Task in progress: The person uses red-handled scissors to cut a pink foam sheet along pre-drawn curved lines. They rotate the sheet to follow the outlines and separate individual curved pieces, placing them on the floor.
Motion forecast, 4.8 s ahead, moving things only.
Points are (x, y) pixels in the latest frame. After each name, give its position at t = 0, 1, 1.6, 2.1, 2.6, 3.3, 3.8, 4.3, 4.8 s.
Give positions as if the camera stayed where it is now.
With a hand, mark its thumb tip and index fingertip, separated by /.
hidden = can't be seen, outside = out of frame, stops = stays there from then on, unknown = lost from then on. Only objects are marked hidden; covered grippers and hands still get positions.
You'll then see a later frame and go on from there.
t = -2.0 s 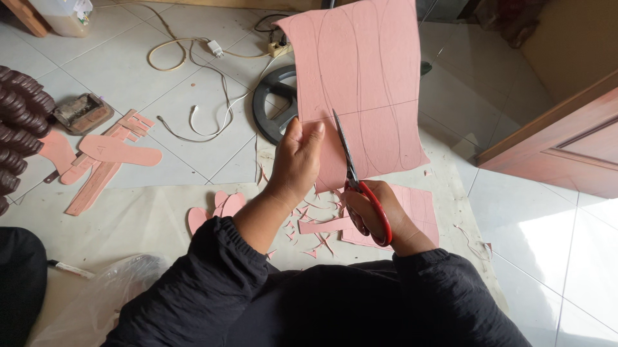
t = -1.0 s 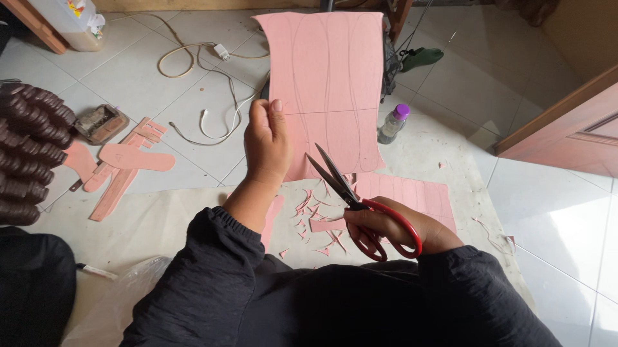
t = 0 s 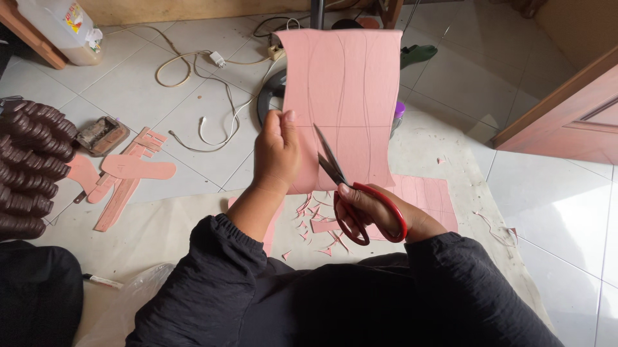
pink foam sheet with drawn outlines: (342, 108) (351, 111) (348, 113) (345, 107) (348, 99) (344, 103) (347, 100) (353, 100) (355, 102)
left hand: (290, 111)/(288, 121) (306, 120)/(306, 133) (302, 122)/(305, 141) (301, 123)/(307, 137) (301, 125)/(306, 138) (297, 129)/(303, 146) (299, 129)/(305, 144) (305, 128)/(310, 143) (306, 127)/(312, 137)
right hand: (341, 184)/(348, 223) (343, 194)/(338, 211) (345, 201)/(338, 212) (344, 201)/(335, 211) (347, 203)/(335, 210) (345, 204)/(343, 214) (347, 207)/(350, 214) (351, 205)/(355, 215) (351, 204)/(356, 214)

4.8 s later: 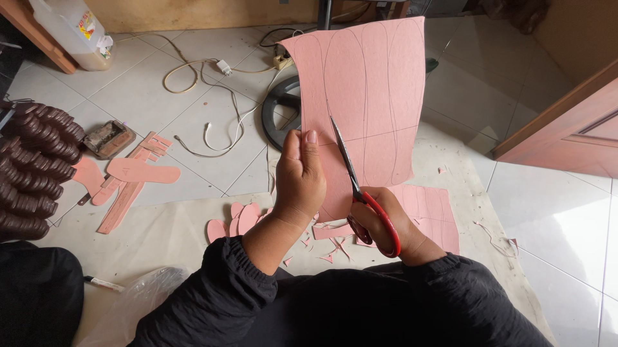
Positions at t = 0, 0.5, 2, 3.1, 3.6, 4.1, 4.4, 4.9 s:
red-handled scissors: (358, 193) (370, 189) (360, 185) (357, 187) (353, 170) (356, 168) (352, 166) (349, 162)
pink foam sheet with drawn outlines: (359, 111) (373, 116) (357, 130) (357, 137) (365, 140) stops
left hand: (311, 134)/(317, 144) (329, 142)/(331, 155) (311, 127)/(314, 136) (310, 129)/(314, 140) (319, 133)/(322, 145) stops
right hand: (354, 211)/(359, 220) (356, 198)/(353, 207) (350, 208)/(348, 210) (345, 216)/(349, 219) (344, 215)/(344, 212) (347, 233)/(351, 213) (347, 216)/(349, 212) (347, 206)/(345, 207)

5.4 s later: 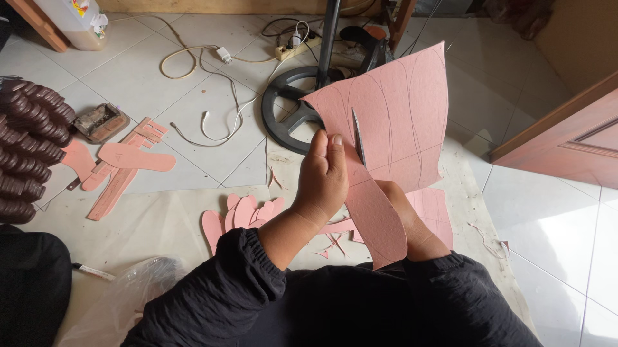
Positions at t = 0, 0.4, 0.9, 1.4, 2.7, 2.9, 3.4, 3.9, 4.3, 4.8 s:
red-handled scissors: (363, 160) (361, 158) (358, 154) (346, 159) (357, 161) (356, 160) (354, 156) (364, 158) (362, 159) (354, 149)
pink foam sheet with drawn outlines: (386, 138) (385, 138) (383, 134) (365, 148) (381, 149) (381, 150) (379, 148) (395, 150) (392, 149) (383, 149)
left hand: (341, 137)/(340, 150) (339, 137)/(338, 152) (334, 135)/(336, 150) (312, 121)/(318, 131) (329, 126)/(330, 133) (329, 126)/(330, 134) (331, 126)/(332, 137) (343, 133)/(339, 147) (339, 132)/(337, 145) (334, 133)/(337, 141)
right hand: (353, 205)/(352, 203) (355, 202)/(354, 202) (352, 198)/(349, 198) (348, 217)/(349, 217) (348, 208)/(347, 208) (349, 208)/(349, 209) (349, 205)/(351, 209) (354, 201)/(356, 206) (354, 198)/(356, 206) (352, 198)/(352, 203)

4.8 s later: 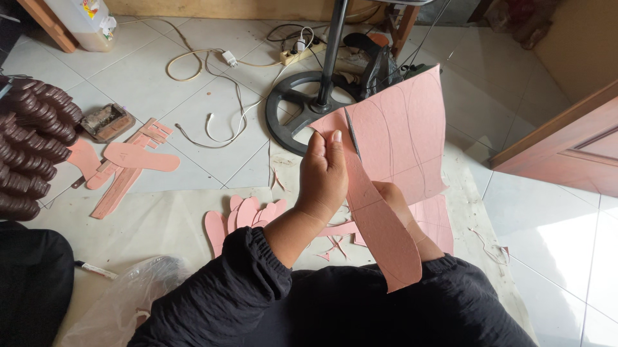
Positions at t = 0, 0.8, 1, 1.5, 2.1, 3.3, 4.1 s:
red-handled scissors: (357, 152) (366, 178) (368, 176) (370, 177) (370, 179) stops
pink foam sheet with drawn outlines: (386, 152) (390, 166) (390, 164) (389, 163) (393, 162) stops
left hand: (339, 136)/(340, 144) (346, 148)/(349, 163) (348, 152)/(353, 164) (348, 152)/(353, 162) (346, 150)/(348, 167) (352, 145)/(358, 149) (356, 145)/(354, 160)
right hand: (354, 201)/(354, 205) (354, 201)/(353, 202) (351, 206)/(352, 203) (351, 211)/(354, 204) (354, 211)/(358, 207) (362, 192)/(362, 202) (370, 200)/(371, 208)

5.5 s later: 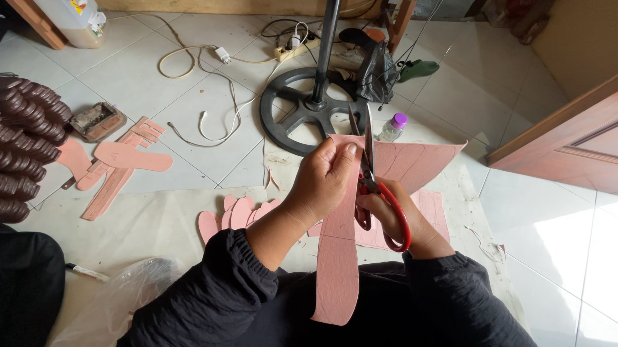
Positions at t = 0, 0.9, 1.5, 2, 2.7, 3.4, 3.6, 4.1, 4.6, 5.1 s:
red-handled scissors: (372, 183) (373, 181) (377, 181) (379, 182) (387, 166) (355, 176) (358, 177) (360, 175) (363, 176) (366, 177)
pink foam sheet with drawn outlines: (386, 166) (387, 168) (332, 208) (328, 211) (347, 165) (294, 175) (297, 179) (292, 178) (287, 177) (284, 173)
left hand: (351, 148)/(362, 147) (353, 151)/(363, 148) (354, 153)/(363, 150) (354, 155)/(362, 155) (341, 157)/(359, 165) (340, 146)/(347, 143) (346, 151)/(357, 162) (344, 149)/(352, 146) stops
right hand: (364, 200)/(361, 206) (367, 199)/(364, 204) (373, 199)/(375, 203) (375, 198)/(378, 204) (378, 177)/(375, 195) (344, 193)/(341, 202) (346, 194)/(343, 201) (352, 193)/(350, 200) (356, 192)/(355, 205) (359, 192)/(359, 208)

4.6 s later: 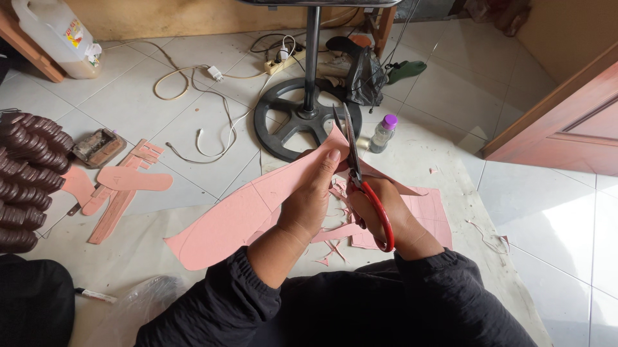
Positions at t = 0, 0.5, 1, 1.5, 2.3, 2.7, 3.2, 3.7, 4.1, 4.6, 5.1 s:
pink foam sheet with drawn outlines: (280, 185) (277, 182) (274, 175) (272, 170) (268, 162) (265, 162) (272, 127) (275, 114) (271, 114) (267, 109) (271, 102)
left hand: (333, 153)/(345, 150) (333, 153)/(345, 150) (332, 152)/(340, 153) (333, 151)/(339, 152) (334, 161)/(343, 158) (332, 160)/(340, 157) (324, 145)/(337, 147) (324, 144)/(336, 144) (331, 149)/(339, 157) stops
right hand: (351, 194)/(350, 207) (354, 194)/(355, 210) (354, 193)/(356, 201) (359, 195)/(359, 196) (358, 201)/(357, 203) (357, 201)/(356, 204) (354, 190)/(348, 188) (343, 202)/(345, 205) (344, 201)/(343, 203) (347, 199)/(348, 203) (353, 202)/(353, 202)

